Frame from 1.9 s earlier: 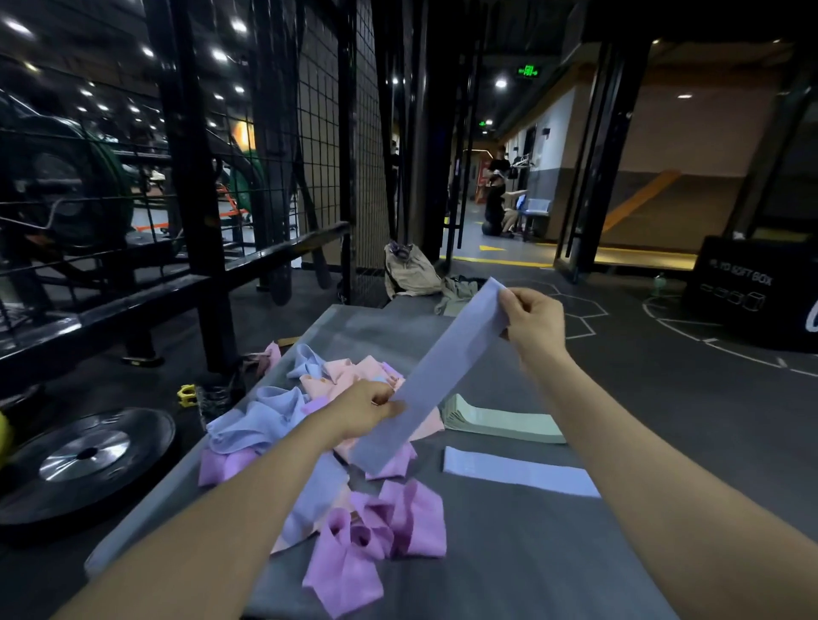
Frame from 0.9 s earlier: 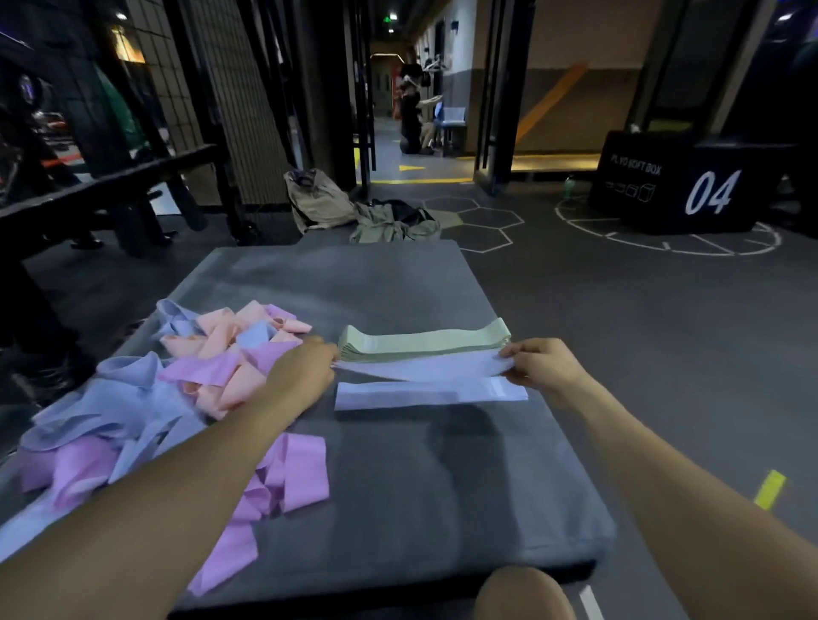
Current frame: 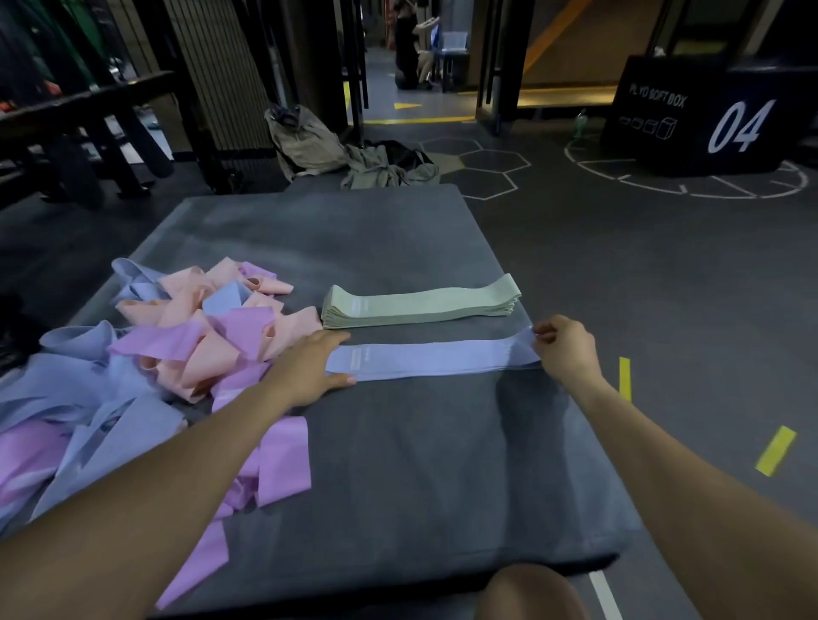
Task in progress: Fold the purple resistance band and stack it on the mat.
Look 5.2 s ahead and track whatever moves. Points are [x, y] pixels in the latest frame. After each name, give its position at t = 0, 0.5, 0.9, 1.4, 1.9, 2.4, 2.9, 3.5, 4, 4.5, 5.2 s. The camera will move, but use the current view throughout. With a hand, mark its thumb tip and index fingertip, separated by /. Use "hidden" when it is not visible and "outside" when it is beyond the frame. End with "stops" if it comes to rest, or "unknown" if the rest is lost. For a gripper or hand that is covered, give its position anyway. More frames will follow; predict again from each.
lavender-blue resistance band: [118, 441] [118, 441] [118, 441] [118, 441] [118, 441] [84, 451] [30, 298] [151, 336] [244, 389] [256, 363] [334, 324]
left hand: [356, 377]/[346, 332] [352, 380]/[346, 347] [353, 377]/[347, 344] [325, 373]/[323, 337] [157, 429]/[143, 388] [95, 436]/[93, 419] [57, 276]/[47, 262] [174, 276]/[171, 275] [240, 283]/[238, 263] [258, 244]/[245, 251] [339, 360]/[306, 351]
right hand: [546, 339]/[538, 332] [546, 338]/[537, 334] [504, 349]/[494, 332] [439, 340]/[433, 321] [221, 392]/[221, 372] [171, 419]/[172, 404] [101, 295]/[115, 289] [223, 332]/[173, 296] [247, 261]/[279, 291] [277, 238]/[298, 210] [427, 200]/[420, 212]

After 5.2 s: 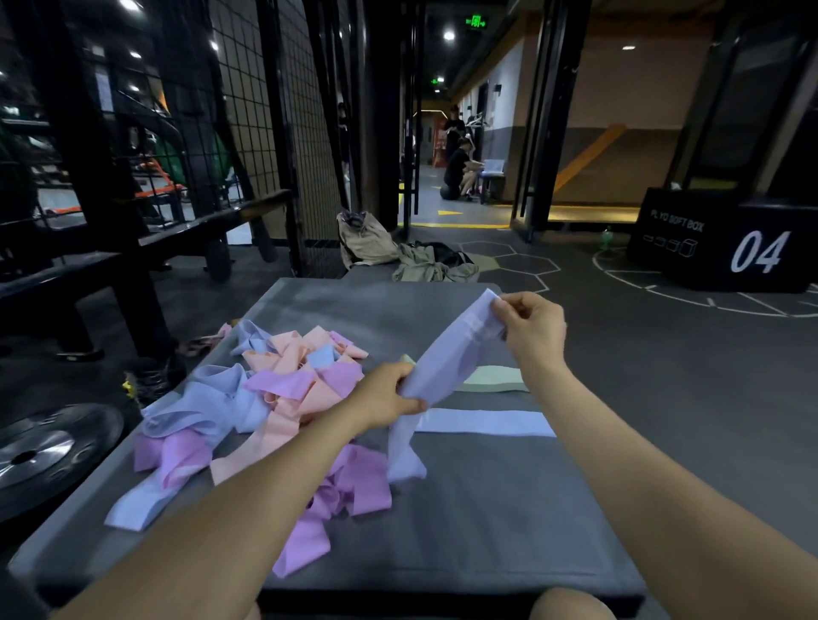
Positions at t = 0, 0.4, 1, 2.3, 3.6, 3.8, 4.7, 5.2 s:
lavender-blue resistance band: [435, 373] [459, 386] [476, 402] [482, 417] [470, 414] stops
bunch of purple resistance bands: [339, 496] [339, 496] [339, 496] [339, 496] [339, 496] [339, 496] [257, 463] [272, 476]
left hand: [426, 403]/[408, 392] [372, 439]/[367, 433] [391, 405]/[379, 387] [406, 407]/[396, 397] [342, 422]/[350, 403] [301, 429]/[303, 410] [205, 453]/[207, 448] [179, 410]/[177, 392]
right hand: [496, 301]/[492, 307] [548, 335]/[541, 337] [580, 384]/[572, 385] [573, 416]/[577, 406] [380, 433]/[377, 399] [345, 444]/[343, 408] [263, 420]/[256, 416] [248, 426]/[243, 406]

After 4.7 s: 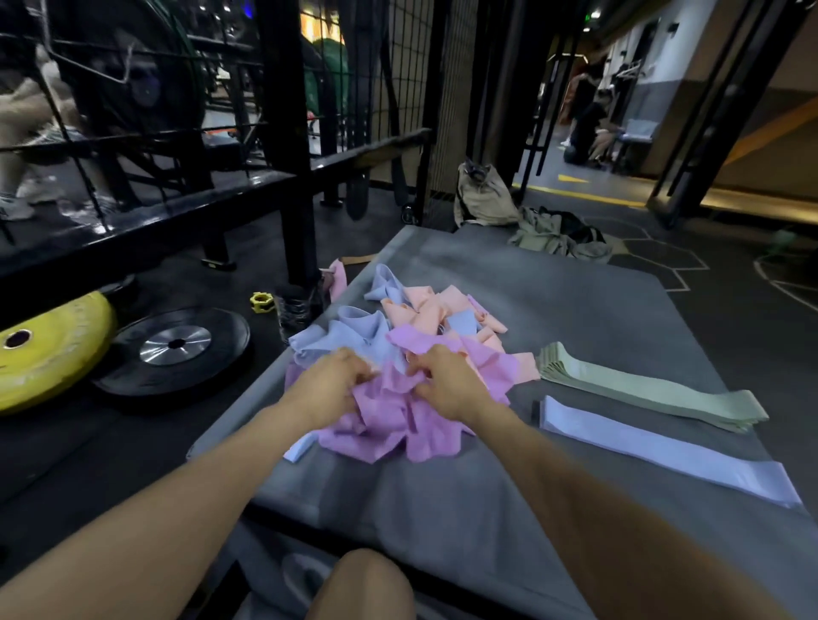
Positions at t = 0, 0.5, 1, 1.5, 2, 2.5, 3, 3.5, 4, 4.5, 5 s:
lavender-blue resistance band: [348, 332] [347, 340] [370, 336] [462, 262] [560, 314] [580, 436] [601, 408] [611, 384] [650, 399] [661, 422] [653, 447]
bunch of purple resistance bands: [390, 419] [401, 435] stops
left hand: [357, 402]/[357, 397] [329, 349]/[327, 328] [367, 316]/[379, 313] [461, 212]/[481, 210] [506, 232]/[516, 220] [516, 350]/[544, 331] [608, 316]/[620, 312] [645, 330]/[644, 302] [591, 420]/[581, 419] [557, 378]/[557, 371] [551, 403]/[552, 398]
right hand: [416, 384]/[407, 376] [397, 384]/[391, 360] [429, 342]/[417, 330] [451, 299]/[459, 280] [597, 277]/[619, 283] [647, 329]/[660, 341] [636, 313]/[650, 318] [666, 263]/[683, 274] [803, 353]/[797, 351] [817, 455]/[801, 449] [805, 486]/[790, 477]

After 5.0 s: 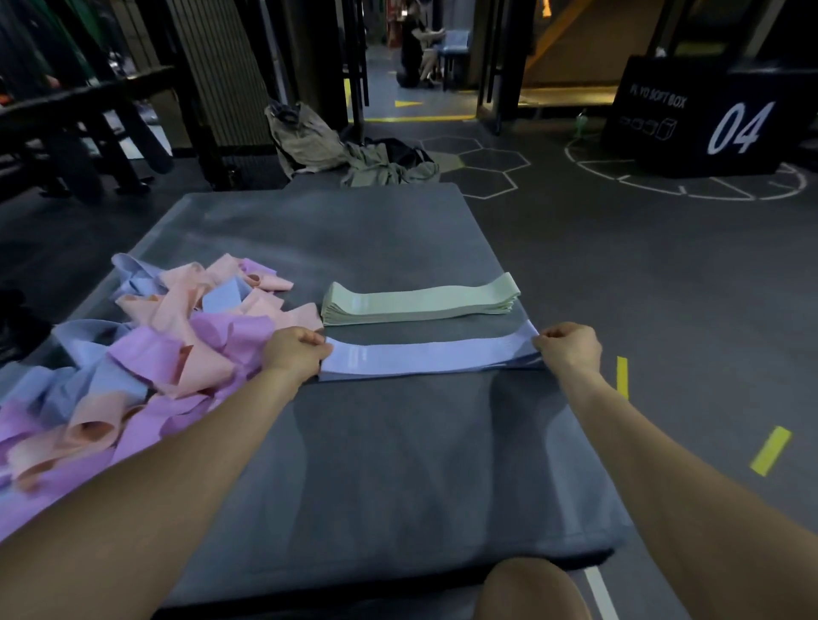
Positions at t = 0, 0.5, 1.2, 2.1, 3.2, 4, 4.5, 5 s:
lavender-blue resistance band: [431, 357] [424, 357] [419, 356] [432, 355] [433, 356] [454, 351] [456, 353] [465, 354]
left hand: [331, 350]/[325, 346] [332, 355]/[319, 340] [340, 385]/[333, 339] [304, 368]/[314, 349] [325, 360]/[319, 351] [364, 379]/[354, 318] [466, 370]/[459, 324] [460, 368]/[458, 334]
right hand: [546, 343]/[538, 340] [530, 342]/[538, 321] [427, 373]/[422, 336] [359, 384]/[354, 341] [362, 380]/[351, 340] [396, 384]/[385, 335] [501, 375]/[496, 338] [495, 368]/[491, 337]

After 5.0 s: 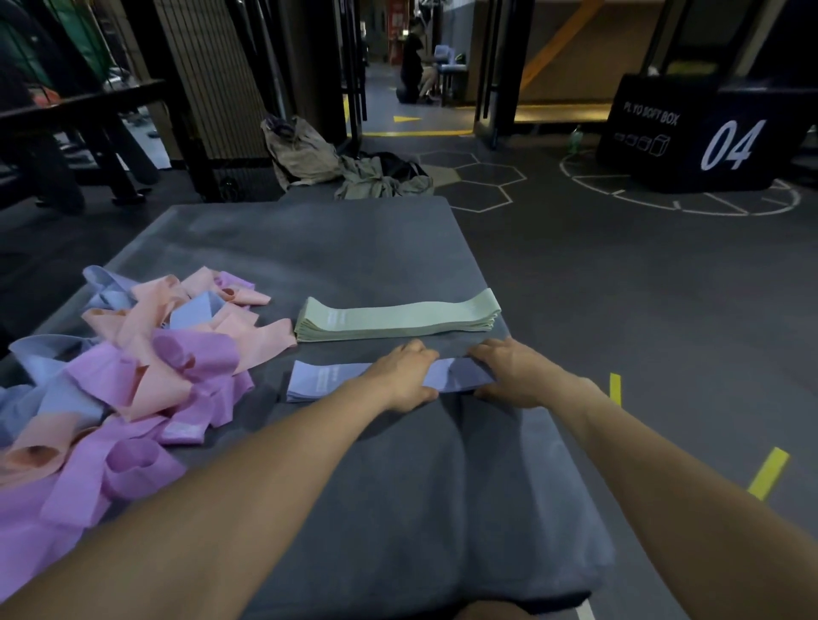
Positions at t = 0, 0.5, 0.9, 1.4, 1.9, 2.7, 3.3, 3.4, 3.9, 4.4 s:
lavender-blue resistance band: [437, 375] [381, 388] stops
lavender-blue resistance band: [49, 377] [49, 377] [49, 377] [55, 380] [28, 296] [182, 324] [248, 440] [252, 437] [242, 436] [343, 367]
left hand: [436, 389]/[436, 353] [373, 369]/[382, 336] [145, 398]/[158, 366] [72, 410]/[46, 425] outside [61, 242]/[59, 257] [209, 313]/[227, 313] [235, 315]/[245, 328] [244, 320]/[251, 310] [292, 445]/[274, 435]
right hand: [472, 389]/[470, 356] [406, 367]/[400, 330] [198, 394]/[190, 363] [127, 390]/[118, 361] [65, 314]/[86, 269] [232, 222]/[232, 221] [277, 327]/[247, 315] [280, 331]/[243, 325] [257, 301]/[259, 312] [434, 276]/[425, 288]

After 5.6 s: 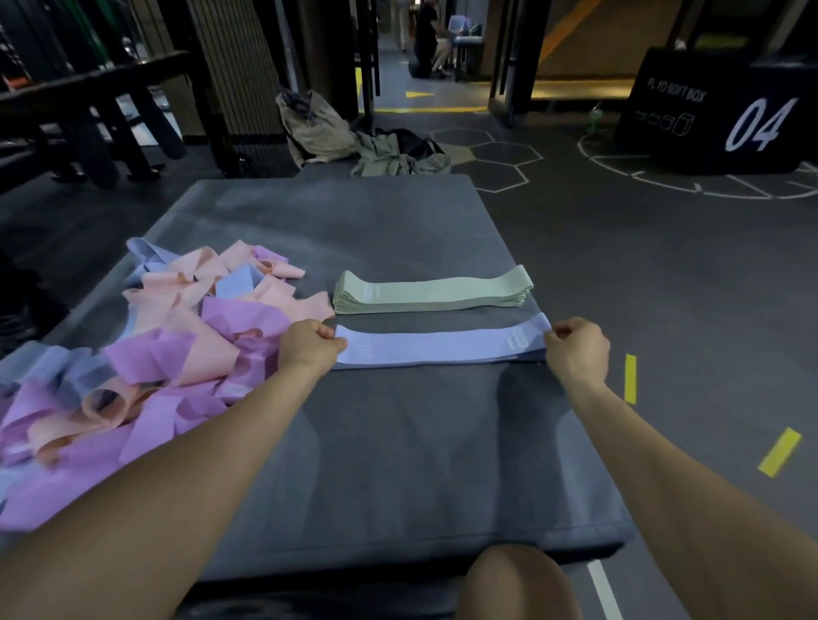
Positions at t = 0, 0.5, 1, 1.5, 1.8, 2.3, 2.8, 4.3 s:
lavender-blue resistance band: [36, 363] [36, 363] [36, 363] [36, 363] [36, 363] [36, 363] [48, 362] [286, 332]
left hand: [340, 340]/[334, 338] [349, 347]/[333, 336] [356, 377]/[347, 320] [352, 361]/[352, 315] [265, 336]/[270, 309] [65, 369]/[61, 337] [41, 377]/[52, 369] [244, 285]/[262, 295]
right hand: [558, 333]/[553, 332] [557, 338]/[560, 332] [420, 374]/[421, 324] [403, 346]/[404, 309] [312, 332]/[310, 301] [140, 360]/[137, 330] [149, 358]/[146, 339] [329, 354]/[327, 325]

